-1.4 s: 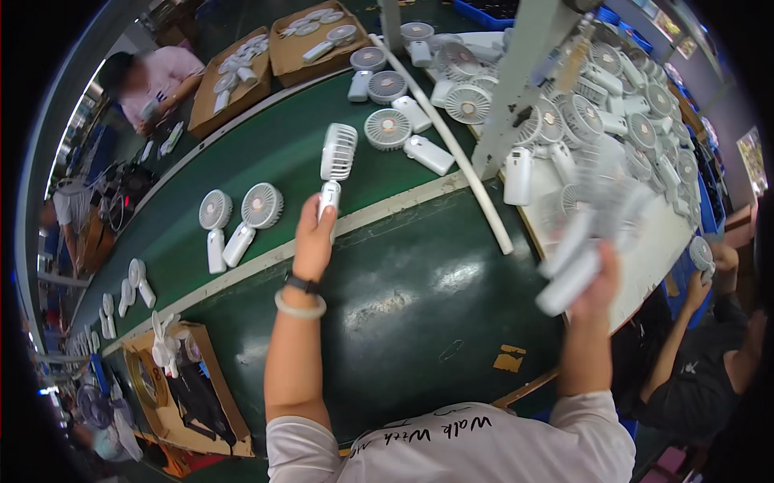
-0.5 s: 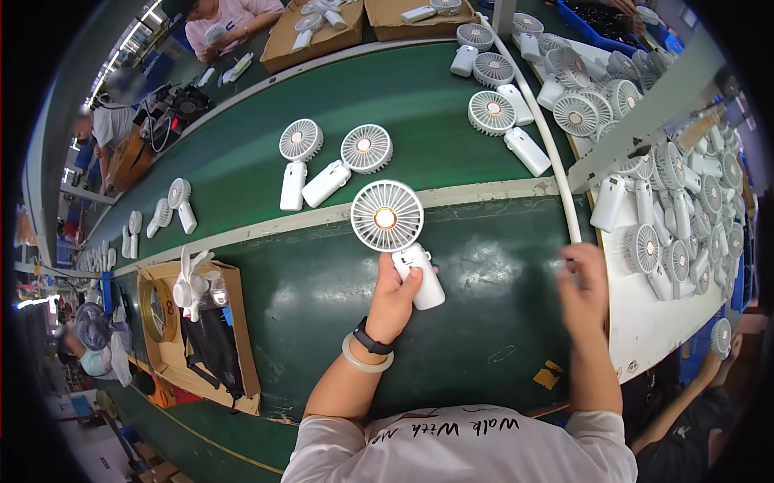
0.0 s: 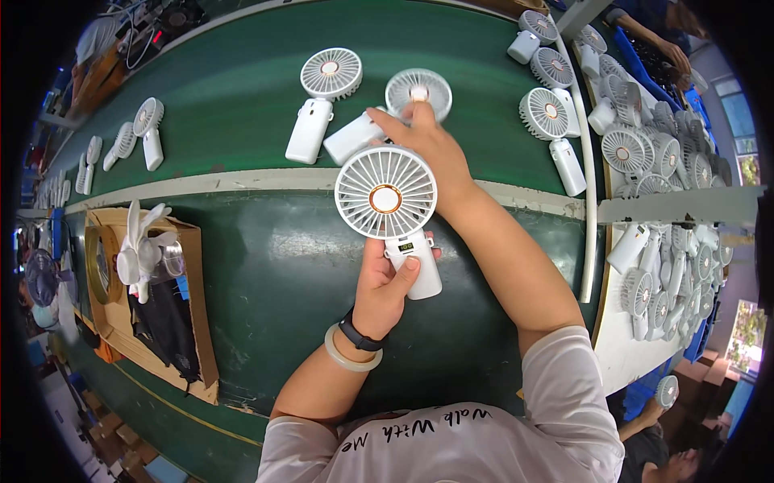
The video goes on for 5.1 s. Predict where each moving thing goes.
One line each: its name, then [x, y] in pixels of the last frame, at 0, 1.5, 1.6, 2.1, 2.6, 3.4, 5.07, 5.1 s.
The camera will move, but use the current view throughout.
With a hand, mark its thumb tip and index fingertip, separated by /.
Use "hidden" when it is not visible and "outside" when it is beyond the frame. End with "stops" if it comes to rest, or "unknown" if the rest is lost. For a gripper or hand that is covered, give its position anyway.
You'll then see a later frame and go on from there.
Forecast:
white handheld fan: [397, 220] [372, 223] [370, 223] [359, 239] [353, 229] [356, 238] [360, 245] [360, 246]
white handheld fan: [393, 115] [513, 187] [523, 189] [516, 197] [457, 216] [444, 225] [461, 221] [461, 222]
white handheld fan: [321, 101] [321, 101] [321, 101] [321, 101] [321, 101] [551, 202] [492, 195] [491, 195]
left hand: [415, 255]/[402, 216] [423, 282]/[403, 240] [425, 285]/[403, 244] [414, 288]/[397, 254] [403, 287]/[391, 213] [420, 290]/[401, 222] [421, 299]/[406, 225] [421, 299]/[405, 224]
right hand: [378, 158]/[379, 126] [463, 223]/[465, 186] [462, 219]/[467, 183] [448, 221]/[451, 187] [437, 208]/[441, 182] [535, 232]/[487, 214] [461, 228]/[461, 191] [460, 228]/[461, 191]

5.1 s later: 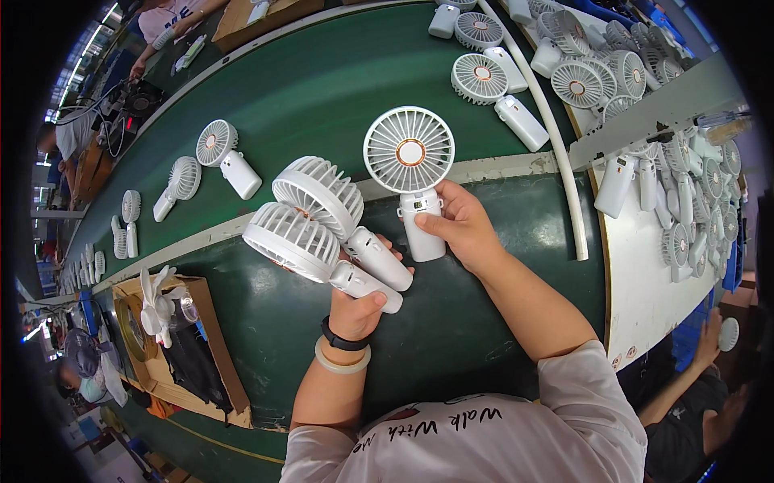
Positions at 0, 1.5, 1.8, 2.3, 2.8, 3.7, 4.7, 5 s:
white handheld fan: [321, 261] [294, 251] [338, 258] [378, 204] [371, 219] [625, 341] [652, 274] [647, 270]
white handheld fan: [342, 221] [321, 226] [339, 201] [418, 198] [408, 206] [626, 302] [658, 252] [656, 247]
white handheld fan: [415, 181] [347, 198] [360, 175] [460, 206] [445, 207] [623, 277] [663, 235] [664, 233]
white handheld fan: [226, 157] [226, 157] [226, 157] [226, 157] [226, 157] [226, 157] [343, 238] [351, 226]
left hand: [386, 297]/[363, 231] [326, 284]/[341, 214] [412, 288]/[379, 234] [390, 287]/[374, 211] [403, 289]/[376, 214] [436, 187]/[405, 138] [344, 253]/[388, 220] [352, 250]/[386, 226]
right hand: [416, 220]/[411, 184] [407, 251]/[408, 245] [395, 279]/[392, 209] [500, 210]/[403, 212] [483, 208]/[402, 222] [596, 373]/[611, 325] [648, 296]/[663, 279] [577, 255]/[578, 241]

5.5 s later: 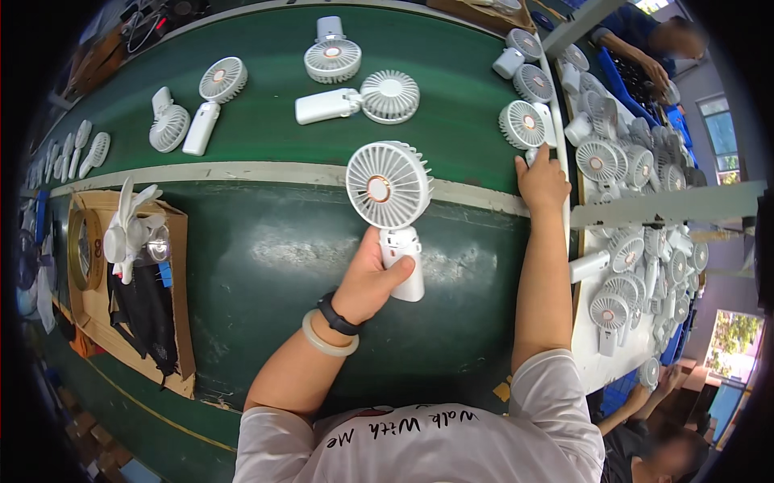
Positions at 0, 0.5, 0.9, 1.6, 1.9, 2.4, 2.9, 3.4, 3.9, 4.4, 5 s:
white handheld fan: [395, 217] [381, 204] [386, 210] [386, 212] [389, 213] [404, 207] [417, 219] [420, 221] [407, 220] [405, 232] [398, 223]
white handheld fan: [530, 142] [484, 175] [472, 174] [465, 179] [464, 179] [465, 180] [450, 186] [450, 189] [439, 193] [427, 175] [423, 175]
white handheld fan: [363, 100] [363, 100] [363, 100] [363, 100] [363, 100] [363, 100] [363, 100] [363, 100] [363, 100] [363, 100] [507, 138]
left hand: [412, 258]/[404, 221] [396, 238]/[390, 205] [394, 240]/[391, 208] [394, 239]/[392, 211] [391, 239]/[384, 209] [403, 257]/[395, 235] [402, 273]/[397, 231] [414, 278]/[402, 211] [415, 274]/[401, 210] [427, 279]/[411, 210] [425, 279]/[409, 210]
right hand: [520, 160]/[545, 147] [514, 200]/[466, 176] [503, 198]/[457, 179] [497, 201]/[447, 183] [497, 201]/[446, 184] [479, 207]/[451, 184] [446, 215]/[437, 191] [447, 216]/[438, 196] [431, 223]/[427, 198] [454, 204]/[434, 202] [460, 158]/[471, 126]

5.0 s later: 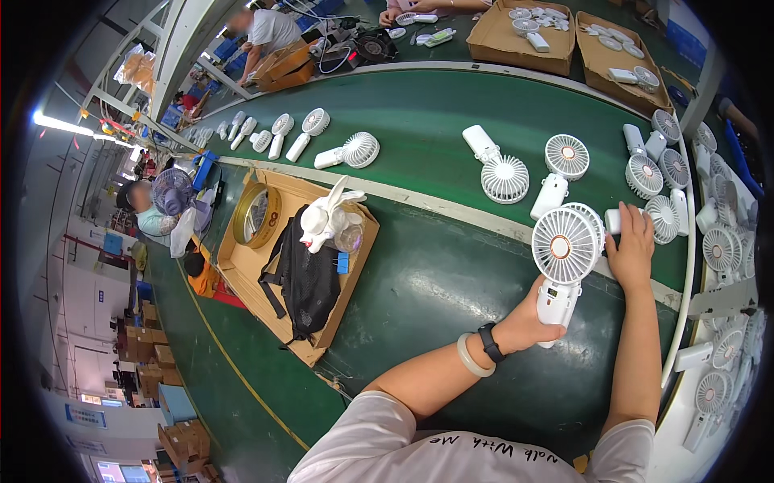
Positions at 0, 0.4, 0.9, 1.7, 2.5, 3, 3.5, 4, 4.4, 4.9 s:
white handheld fan: [561, 268] [559, 267] [557, 263] [538, 264] [532, 269] [534, 276] [523, 289] [622, 278] [625, 283] [631, 284]
white handheld fan: [580, 244] [576, 248] [573, 248] [561, 253] [566, 259] [568, 259] [564, 279] [647, 292] [650, 295] [652, 297]
white handheld fan: [645, 220] [656, 233] [628, 266] [603, 279] [598, 277] [604, 274] [583, 268] [649, 306] [651, 307] [656, 309]
left hand: [562, 332]/[564, 272] [562, 328]/[561, 270] [563, 323]/[563, 266] [555, 320]/[551, 277] [550, 329]/[554, 286] [555, 334]/[554, 282] [547, 356]/[568, 304] [548, 390]/[573, 354] outside unknown
right hand: [611, 236]/[622, 208] [645, 252]/[661, 239] [613, 306]/[612, 274] [592, 308]/[593, 283] [589, 303]/[593, 276] [588, 300]/[595, 272] [562, 343]/[589, 273] [657, 334]/[602, 274] [660, 334]/[606, 271] [663, 330]/[611, 272]

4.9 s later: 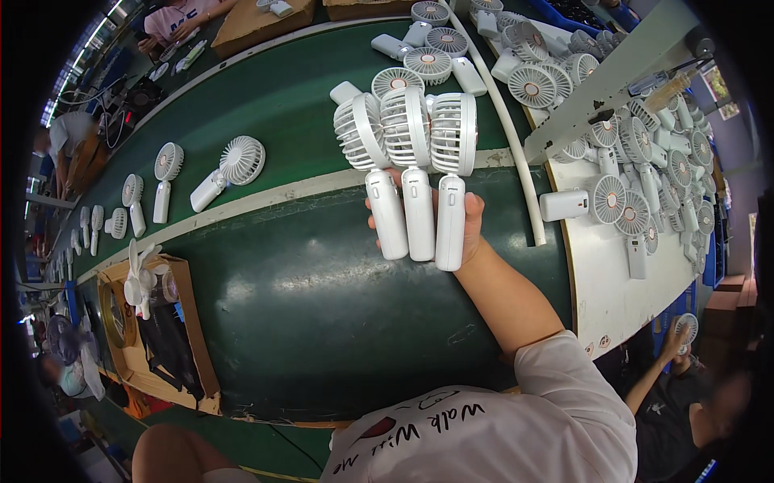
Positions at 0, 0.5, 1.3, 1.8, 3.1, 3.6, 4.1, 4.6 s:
white handheld fan: [376, 173] [362, 180] [576, 294] [610, 269] hidden [600, 282] stops
white handheld fan: [412, 169] [399, 175] [574, 253] [620, 250] hidden [609, 263] stops
white handheld fan: [452, 178] [438, 182] [573, 233] [630, 237] hidden [615, 249] stops
white handheld fan: [230, 170] [230, 170] [230, 170] [230, 170] [193, 207] [174, 311] [201, 245] [260, 188]
white handheld fan: [354, 104] [354, 104] [354, 104] [354, 104] [350, 127] [325, 287] [310, 285] [387, 244]
right hand: [480, 193]/[382, 174] [468, 198]/[378, 178] [558, 325]/[571, 265] [623, 288]/[647, 261] [384, 157]/[382, 115] [427, 248]/[387, 241] [382, 294]/[357, 265] [459, 263]/[454, 228]

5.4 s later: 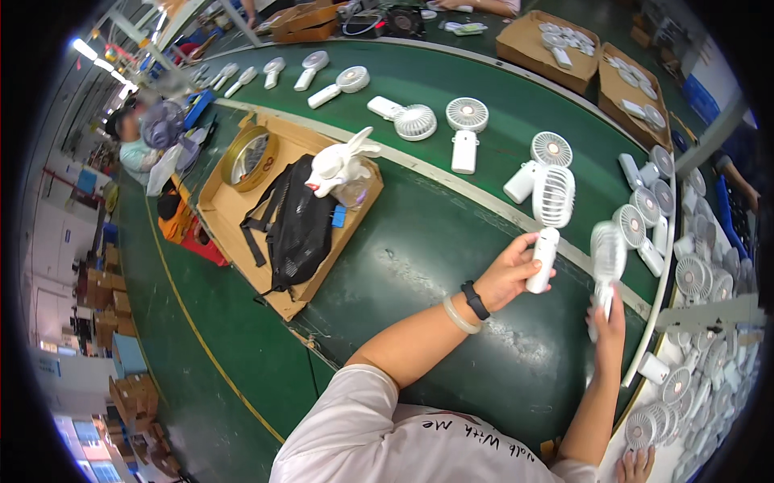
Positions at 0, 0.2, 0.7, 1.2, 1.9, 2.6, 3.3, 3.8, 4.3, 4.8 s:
white handheld fan: [549, 225] [560, 227] [551, 234] [540, 253] [544, 247] [605, 51] hidden hidden hidden hidden
white handheld fan: [606, 278] [610, 250] [605, 255] [606, 255] [603, 254] [607, 249] [611, 255] [613, 254] [601, 257] [588, 262]
left hand: [540, 262]/[544, 235] [530, 249]/[548, 239] [518, 246]/[539, 251] [538, 281]/[540, 260] [540, 277]/[539, 252] [587, 107]/[578, 63] [513, 345]/[539, 307] [530, 227]/[543, 190] [490, 312]/[518, 286] [543, 325]/[553, 274]
right hand: [598, 312]/[608, 287] [618, 273]/[597, 250] [619, 279]/[590, 254] [622, 279]/[591, 253] [618, 279]/[589, 253] [602, 277]/[592, 256] [627, 281]/[595, 252] [616, 277]/[596, 253] [598, 277]/[590, 259] [575, 283]/[575, 264]

